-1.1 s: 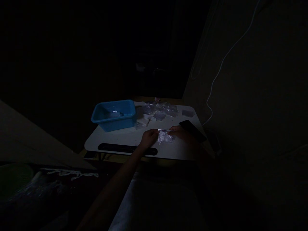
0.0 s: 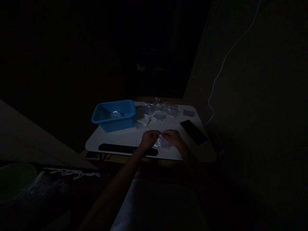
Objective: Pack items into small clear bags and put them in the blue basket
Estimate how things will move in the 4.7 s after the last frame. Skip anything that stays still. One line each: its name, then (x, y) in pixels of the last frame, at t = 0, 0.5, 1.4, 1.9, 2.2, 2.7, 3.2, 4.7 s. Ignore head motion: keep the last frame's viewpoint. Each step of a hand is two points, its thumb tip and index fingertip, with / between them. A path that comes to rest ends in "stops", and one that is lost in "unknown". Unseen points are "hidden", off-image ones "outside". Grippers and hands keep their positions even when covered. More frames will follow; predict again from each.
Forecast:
right hand: (163, 134)/(160, 135) (172, 132)/(169, 134) (167, 133)/(164, 133) (164, 134)/(163, 134) (168, 132)/(167, 132) (167, 133)/(166, 132) (169, 130)/(168, 132) (168, 132)/(168, 136)

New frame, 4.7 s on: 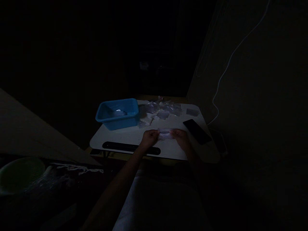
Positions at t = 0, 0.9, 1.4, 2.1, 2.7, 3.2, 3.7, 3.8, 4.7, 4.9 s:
small folded clear plastic bag: (165, 134) (165, 131) (164, 130) (142, 109) (117, 114) (118, 118) (119, 118) (120, 118) (118, 114) (118, 114)
left hand: (160, 131)/(159, 137) (159, 132)/(160, 138) (159, 130)/(159, 136) (128, 108)/(130, 109) (106, 110)/(107, 104) (107, 112)/(111, 109) (107, 113)/(112, 109) (107, 113)/(112, 109) (144, 111)/(148, 105) (158, 122)/(161, 117)
right hand: (170, 132)/(170, 135) (169, 132)/(169, 134) (169, 129)/(171, 132) (150, 109)/(153, 113) (124, 115)/(124, 113) (122, 117)/(124, 114) (114, 115)/(111, 115) (114, 116)/(111, 116) (168, 117)/(164, 116) (170, 124)/(166, 120)

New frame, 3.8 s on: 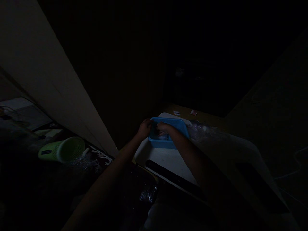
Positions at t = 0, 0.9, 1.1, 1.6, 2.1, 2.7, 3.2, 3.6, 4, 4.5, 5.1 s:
crinkled clear plastic bag: hidden (202, 140) (202, 140) (204, 142) (206, 147) (207, 153) (206, 157) (207, 157) (209, 152) (211, 148) (207, 151)
left hand: (150, 125)/(155, 122) (192, 137)/(197, 131) (201, 150)/(205, 145) (201, 151)/(202, 146) (203, 153)/(202, 153) (200, 150)/(203, 148) (204, 148)/(202, 151) (203, 147)/(203, 148) (199, 145)/(200, 146) (192, 143)/(192, 141) (186, 154)/(191, 153)
right hand: (155, 128)/(153, 129) (213, 147)/(207, 143) (214, 155)/(208, 148) (205, 153)/(203, 147) (208, 156)/(205, 155) (213, 153)/(210, 152) (207, 155)/(209, 156) (215, 153)/(212, 158) (221, 153)/(215, 156) (228, 154)/(220, 154) (225, 159)/(219, 157)

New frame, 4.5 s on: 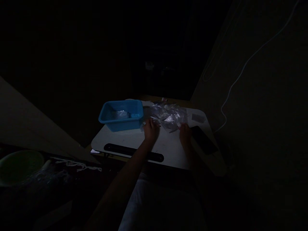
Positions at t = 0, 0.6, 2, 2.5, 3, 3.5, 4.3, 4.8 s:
crinkled clear plastic bag: (170, 123) (167, 126) (164, 132) (165, 137) (167, 136) (168, 136) (168, 136) (169, 140)
left hand: (153, 121)/(154, 120) (151, 133)/(155, 132) (156, 133)/(158, 130) (154, 132)/(157, 129) (159, 136)/(157, 135) (159, 139)/(157, 138) (156, 136)/(156, 134) (160, 137)/(158, 136)
right hand: (183, 124)/(178, 126) (181, 129)/(178, 129) (174, 131)/(170, 130) (170, 153)/(163, 148) (160, 147)/(164, 146) (159, 150)/(164, 146) (175, 142)/(177, 139) (178, 138)/(176, 140)

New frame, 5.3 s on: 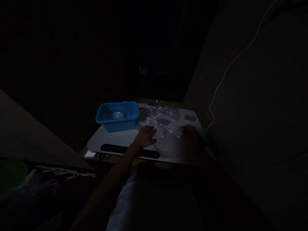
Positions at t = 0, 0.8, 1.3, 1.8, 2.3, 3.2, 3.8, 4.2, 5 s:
crinkled clear plastic bag: (168, 138) (165, 139) (163, 140) (160, 138) (162, 138) (161, 138) (161, 139) (160, 137) (162, 137)
left hand: (156, 140)/(156, 132) (157, 138)/(157, 129) (157, 138)/(156, 131) (159, 143)/(156, 131) (159, 140)/(158, 132) (154, 138)/(157, 136) (153, 134)/(155, 133) (149, 134)/(150, 131) (155, 138)/(153, 131)
right hand: (186, 130)/(183, 127) (170, 134)/(169, 133) (170, 134)/(167, 133) (163, 132)/(160, 127) (169, 131)/(167, 126) (168, 136)/(164, 133) (168, 138)/(164, 133) (168, 138)/(164, 133) (170, 134)/(167, 128)

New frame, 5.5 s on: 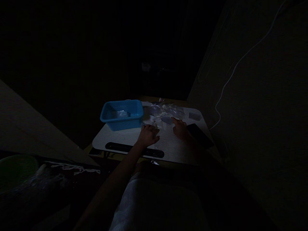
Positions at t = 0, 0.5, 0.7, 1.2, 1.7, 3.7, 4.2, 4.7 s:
crinkled clear plastic bag: (167, 133) (171, 136) (172, 136) (171, 137) (168, 136) (171, 138) stops
left hand: (159, 137)/(159, 130) (158, 135)/(155, 118) (160, 137)/(158, 121) (158, 136)/(160, 132) stops
right hand: (175, 127)/(172, 118) (188, 139)/(185, 131) (187, 139)/(185, 131) (187, 139)/(184, 133) (170, 140)/(165, 134) (190, 147)/(184, 144) unknown

